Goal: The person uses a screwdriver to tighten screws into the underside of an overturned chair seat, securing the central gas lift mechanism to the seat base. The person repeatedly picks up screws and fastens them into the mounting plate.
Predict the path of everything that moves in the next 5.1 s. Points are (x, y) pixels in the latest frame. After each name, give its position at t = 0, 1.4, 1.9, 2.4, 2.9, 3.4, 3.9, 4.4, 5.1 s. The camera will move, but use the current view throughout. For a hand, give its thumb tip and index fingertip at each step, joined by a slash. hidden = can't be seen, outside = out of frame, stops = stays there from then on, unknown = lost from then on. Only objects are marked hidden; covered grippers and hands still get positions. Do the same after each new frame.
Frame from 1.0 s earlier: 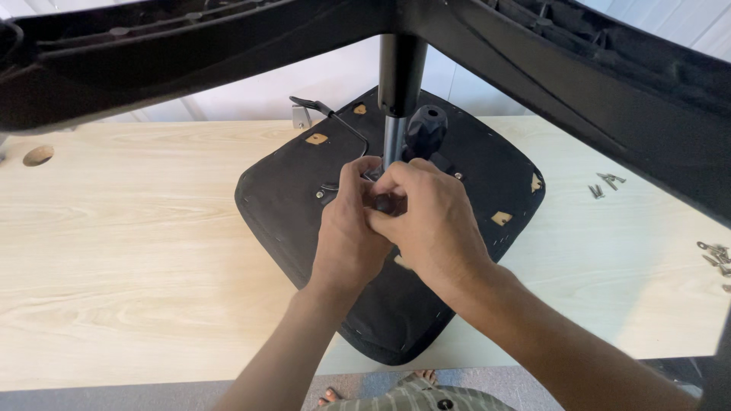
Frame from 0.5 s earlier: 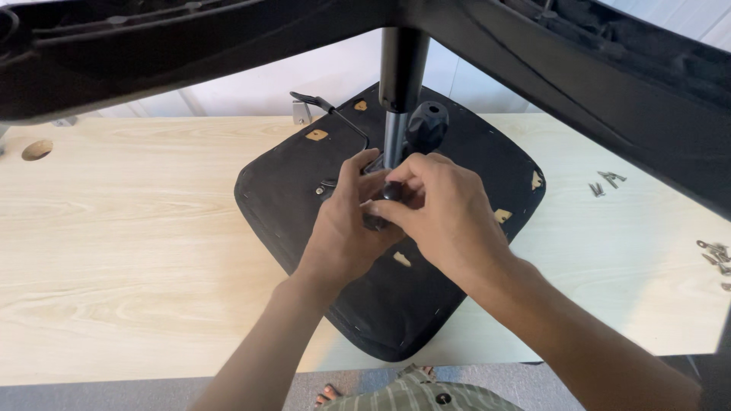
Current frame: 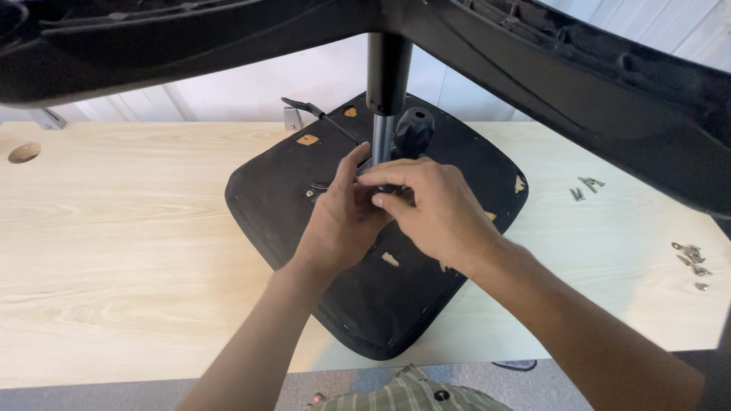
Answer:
black-handled screwdriver: (380, 199) (375, 205) (380, 196) (377, 209) (377, 204) (380, 208) (378, 205) (383, 212) (372, 216)
left hand: (394, 211)/(367, 145) (393, 223)/(369, 161) (398, 225)/(374, 163) (381, 206)/(374, 188) (390, 209)/(372, 161) (398, 221)/(385, 152) (387, 210)/(389, 156) (393, 217)/(409, 186) (368, 228)/(386, 204)
right hand: (373, 201)/(363, 180) (361, 201)/(388, 186) (369, 193)/(385, 177) (373, 190)/(366, 174) (368, 197)/(371, 164) (365, 196)/(400, 192) (387, 195)/(373, 171) (390, 197)/(392, 175) (379, 208)/(396, 194)

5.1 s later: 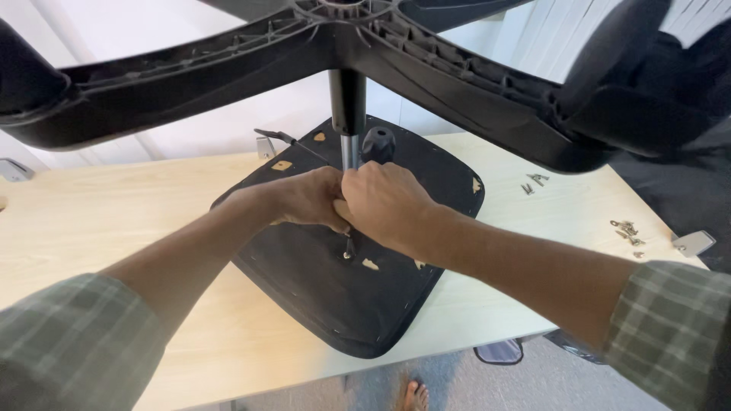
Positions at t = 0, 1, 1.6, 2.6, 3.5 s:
black-handled screwdriver: (346, 219) (474, 331) (453, 375) (547, 299) (389, 199)
black office chair with star base: (352, 198) (373, 211) (352, 204) (366, 196) (382, 212)
left hand: (344, 231)/(359, 209) (343, 322)/(315, 290) (263, 220)/(234, 206) (292, 251)/(248, 270) (392, 218)/(374, 205)
right hand: (352, 211)/(365, 198) (402, 307)/(427, 322) (386, 315)/(408, 342) (475, 246)/(501, 263) (387, 159)/(384, 167)

